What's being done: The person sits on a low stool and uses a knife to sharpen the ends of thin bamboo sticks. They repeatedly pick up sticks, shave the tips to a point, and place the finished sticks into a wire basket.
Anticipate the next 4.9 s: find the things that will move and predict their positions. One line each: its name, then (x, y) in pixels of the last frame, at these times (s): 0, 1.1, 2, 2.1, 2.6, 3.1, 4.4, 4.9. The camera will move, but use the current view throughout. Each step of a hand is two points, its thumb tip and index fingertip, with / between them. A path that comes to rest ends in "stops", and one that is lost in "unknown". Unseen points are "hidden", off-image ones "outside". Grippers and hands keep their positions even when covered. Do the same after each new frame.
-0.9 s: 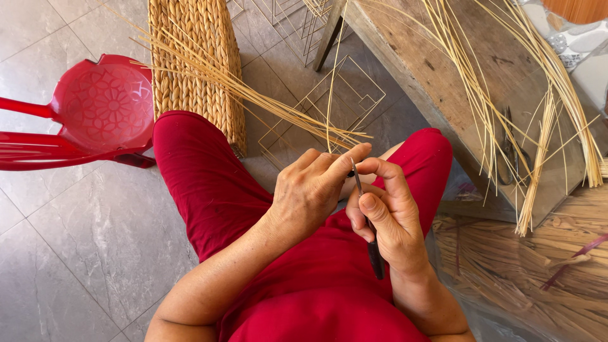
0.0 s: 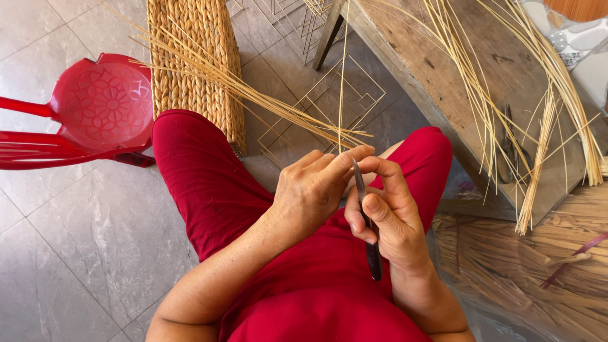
long thin bamboo strip: (340, 119) (336, 120) (341, 120) (342, 120) (350, 120) (341, 141) (337, 142) (335, 142)
left hand: (365, 176)/(367, 148) (351, 175)/(365, 145) (352, 178)/(369, 152) (352, 178)/(369, 152) (352, 179)/(364, 153) (350, 172)/(360, 146) (349, 170)/(356, 150) (349, 171)/(354, 151)

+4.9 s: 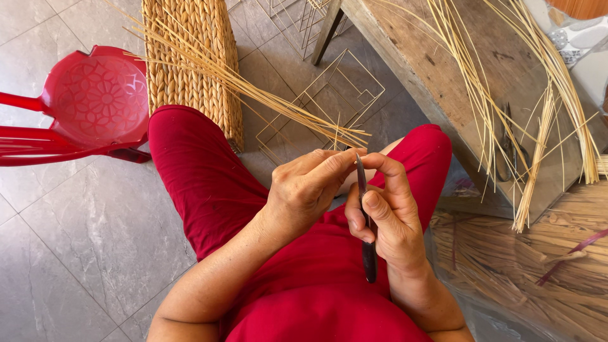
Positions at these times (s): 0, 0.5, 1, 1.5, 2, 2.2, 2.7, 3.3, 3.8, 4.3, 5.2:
small black-handled knife: (366, 224) (365, 224) (363, 225) (365, 223) (362, 219) (360, 219) (351, 220) (346, 208) (343, 213) (341, 210) (324, 217)
long thin bamboo strip: (335, 141) (333, 141) (334, 141) (330, 141) (328, 139) (333, 135) (338, 137) (342, 136) (346, 129) (356, 115) (327, 117)
left hand: (350, 170)/(355, 150) (354, 175)/(354, 151) (345, 170)/(354, 153) (345, 170)/(354, 153) (342, 168)/(352, 153) (341, 164)/(345, 147) (327, 167)/(326, 164) (317, 157)/(316, 153) (320, 171)/(317, 165) (316, 197)/(312, 191) (272, 237)/(269, 233)
right hand: (372, 193)/(363, 160) (369, 190)/(361, 159) (370, 191)/(360, 159) (369, 188)/(359, 160) (364, 186)/(356, 158) (361, 186)/(353, 159) (348, 185)/(338, 162) (341, 172)/(329, 154) (336, 190)/(324, 156) (334, 188)/(327, 163) (301, 199)/(296, 180)

